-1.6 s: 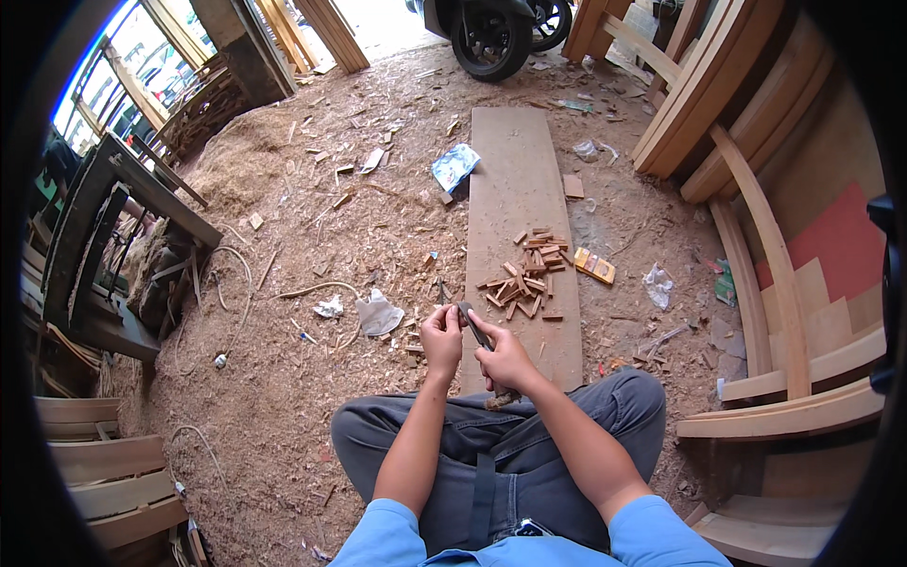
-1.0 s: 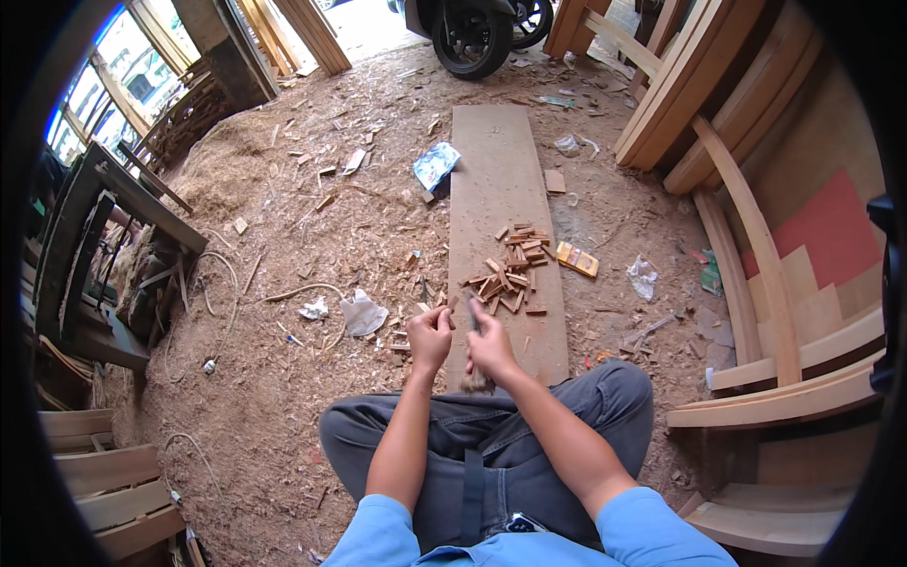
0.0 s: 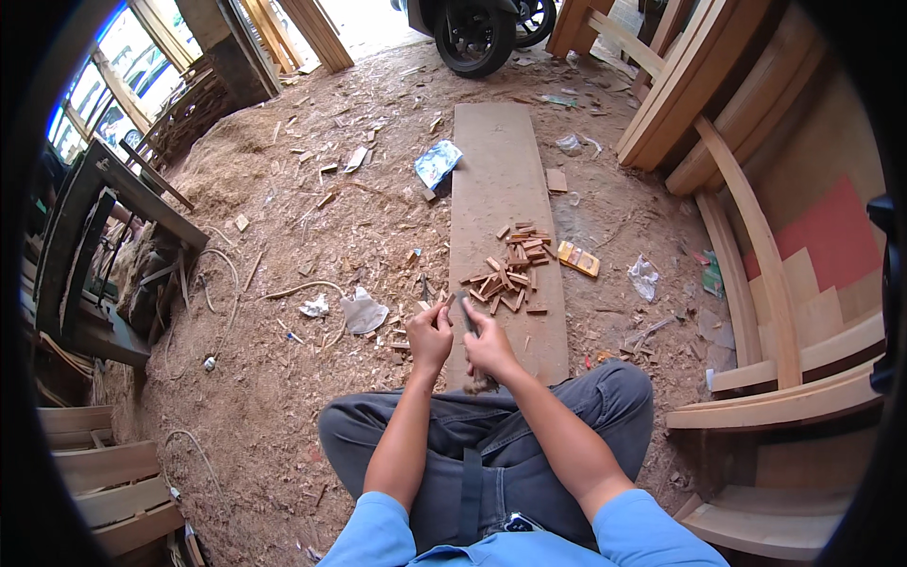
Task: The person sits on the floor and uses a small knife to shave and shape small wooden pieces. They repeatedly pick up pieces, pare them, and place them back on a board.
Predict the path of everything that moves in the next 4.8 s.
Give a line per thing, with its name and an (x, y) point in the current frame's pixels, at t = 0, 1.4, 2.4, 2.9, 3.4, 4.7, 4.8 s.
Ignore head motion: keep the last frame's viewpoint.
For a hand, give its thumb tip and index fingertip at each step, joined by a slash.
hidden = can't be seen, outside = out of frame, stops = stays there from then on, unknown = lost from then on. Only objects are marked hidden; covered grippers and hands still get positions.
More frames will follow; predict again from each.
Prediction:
dark-bladed knife with wooden handle: (475, 335) (465, 334) (466, 334) (479, 325) (467, 338) (512, 303) (501, 308)
small wooden peg: (448, 302) (439, 297) (441, 297) (451, 304) (438, 304) (465, 310) (441, 298)
right hand: (475, 330)/(475, 294) (460, 344)/(454, 306) (461, 344)/(456, 307) (476, 327)/(478, 295) (462, 346)/(455, 311) (495, 311)/(503, 278) (490, 312)/(498, 279)

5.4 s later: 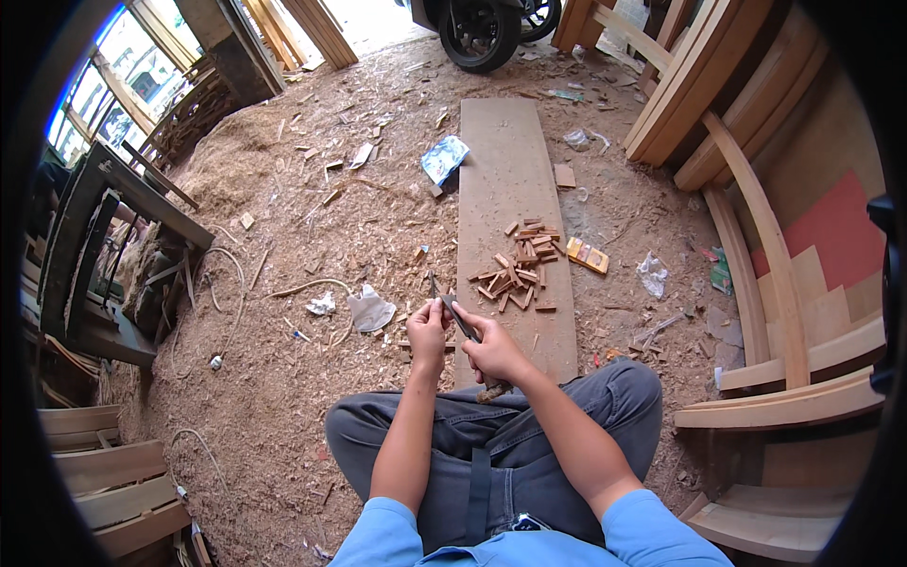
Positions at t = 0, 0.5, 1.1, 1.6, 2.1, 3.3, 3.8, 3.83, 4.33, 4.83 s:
dark-bladed knife with wooden handle: (471, 335) (529, 292) (470, 338) (497, 317) (474, 332) (500, 306) (466, 332) (466, 332) (510, 298) (470, 330)
small wooden peg: (439, 303) (449, 301) (438, 300) (452, 293) (443, 299) (466, 305) (433, 295) (434, 295) (444, 294) (438, 299)
left hand: (436, 299)/(447, 301) (445, 309)/(455, 314) (438, 299)/(443, 296) (445, 300)/(457, 305) (441, 300)/(450, 298) (452, 305)/(463, 310) (427, 299)/(439, 301) (428, 299)/(439, 301) (440, 301)/(453, 301) (434, 297)/(445, 301)
right hand: (466, 344)/(455, 305) (509, 300)/(522, 269) (465, 345)/(456, 307) (489, 313)/(492, 274) (468, 340)/(459, 302) (495, 308)/(504, 271) (461, 342)/(449, 300) (463, 342)/(451, 299) (493, 304)/(501, 264) (468, 341)/(453, 299)

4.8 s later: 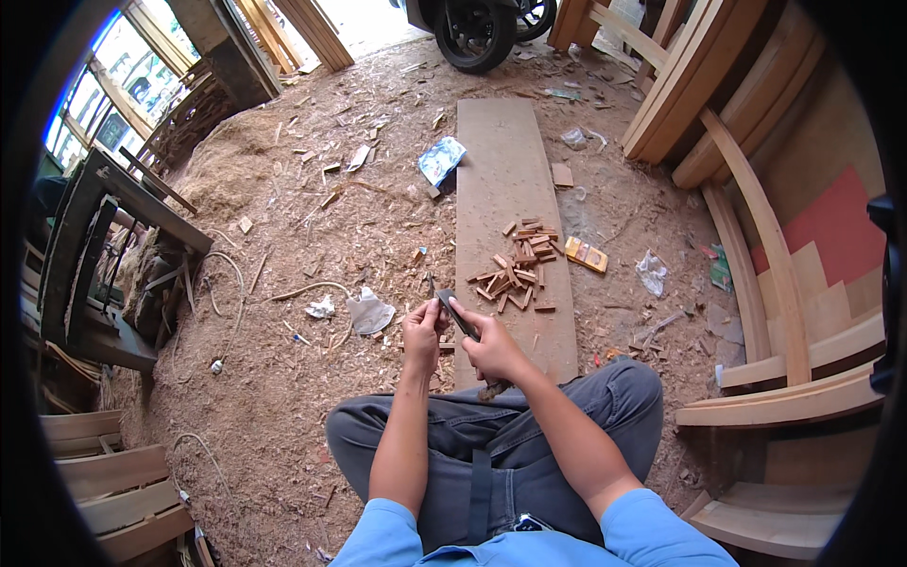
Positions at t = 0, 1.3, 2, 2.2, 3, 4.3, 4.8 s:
dark-bladed knife with wooden handle: (469, 332) (463, 338) (505, 302) (475, 328) (491, 317) (477, 320) (479, 319)
small wooden peg: (437, 301) (426, 301) (451, 296) (435, 293) (455, 297) stops
left hand: (433, 299)/(443, 303) (420, 301)/(434, 302) (445, 303)/(458, 310) (429, 296)/(441, 302) (454, 301)/(461, 301) stops
right hand: (468, 343)/(452, 300) (457, 349)/(443, 304) (496, 305)/(504, 267) (463, 335)/(459, 290) (484, 324)/(484, 287) (474, 331)/(478, 299) (472, 330)/(477, 299)

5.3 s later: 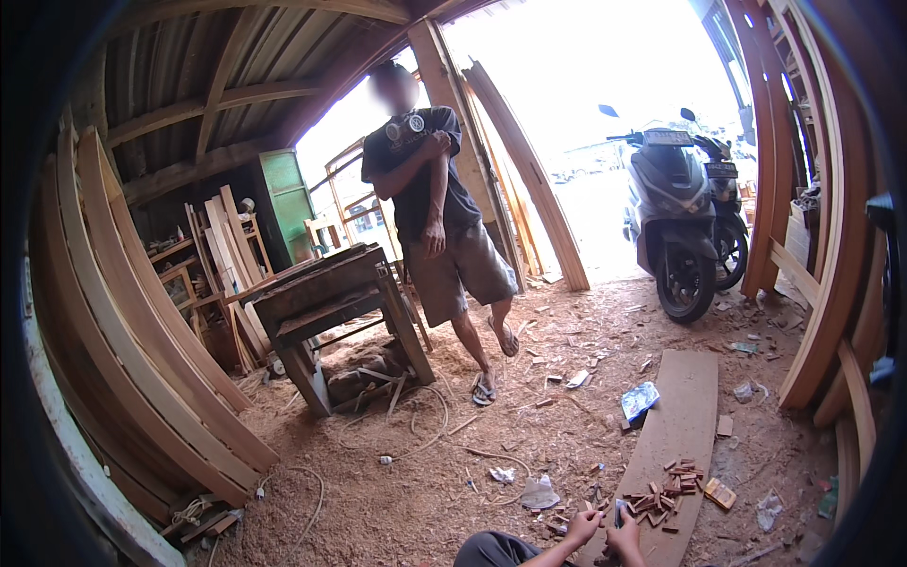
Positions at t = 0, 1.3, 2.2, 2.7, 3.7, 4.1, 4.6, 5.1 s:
dark-bladed knife with wooden handle: (618, 524) (614, 524) (610, 521) (609, 523) (605, 523) (635, 516) (606, 525) (613, 519)
left hand: (601, 511)/(604, 515) (595, 502)/(595, 500) (599, 497)/(599, 493) stops
right hand: (610, 531)/(623, 510) (603, 527)/(617, 501) (602, 526)/(612, 497) (600, 528)/(608, 501) (597, 527)/(606, 501) (629, 513)/(645, 488) (598, 526)/(607, 503) (605, 520)/(617, 495)

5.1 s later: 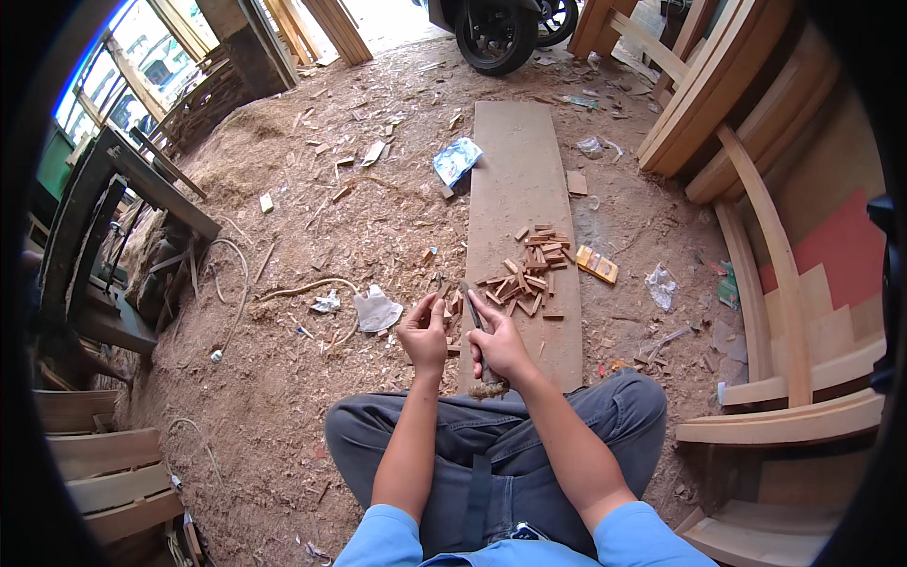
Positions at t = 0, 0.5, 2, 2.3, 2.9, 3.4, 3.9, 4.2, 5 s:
dark-bladed knife with wooden handle: (479, 329) (512, 303) (478, 313) (457, 340) (543, 281) (450, 338) (513, 285) (528, 291) (470, 347)
small wooden peg: (444, 293) (464, 302) (438, 291) (430, 295) (435, 300) (420, 294) (441, 301) (434, 290) (443, 294)
left hand: (440, 300)/(437, 295) (459, 308)/(457, 301) (427, 297)/(438, 293) (424, 299)/(432, 292) (430, 305)/(439, 299) (413, 298)/(423, 292) (433, 305)/(436, 295) (421, 303)/(430, 294) (437, 302)/(442, 292)
right hand: (470, 336)/(470, 294) (504, 308)/(519, 276) (468, 326)/(473, 279) (454, 346)/(443, 301) (525, 287)/(544, 245) (448, 348)/(438, 298) (510, 286)/(527, 245) (518, 299)/(533, 255) (473, 361)/(461, 311)

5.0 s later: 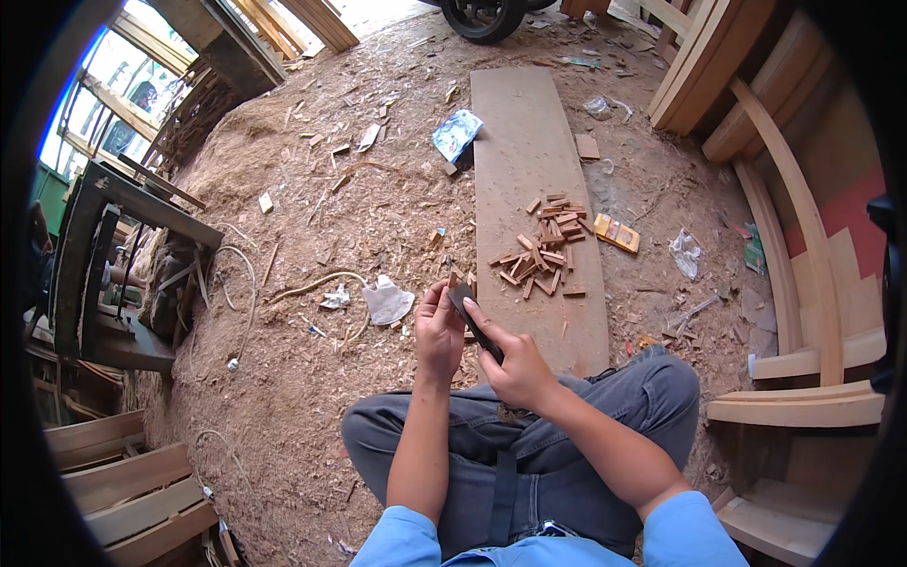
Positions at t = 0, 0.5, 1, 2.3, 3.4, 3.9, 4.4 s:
dark-bladed knife with wooden handle: (485, 340) (558, 284) (488, 334) (496, 332) (493, 331) (592, 254) (491, 327)
small wooden peg: (451, 282) (461, 282) (447, 279) (451, 284) (455, 283) (473, 297) (453, 284)
left hand: (445, 292)/(450, 280) (452, 294)/(457, 285) (445, 289)/(449, 280) (441, 288)/(458, 289) (454, 291)/(462, 282) (467, 302)/(473, 298) (453, 288)/(464, 284)
right hand: (488, 354)/(471, 301) (547, 293)/(552, 241) (487, 345)/(473, 294) (495, 343)/(477, 290) (495, 342)/(476, 290) (575, 264)/(594, 224) (489, 335)/(474, 288)

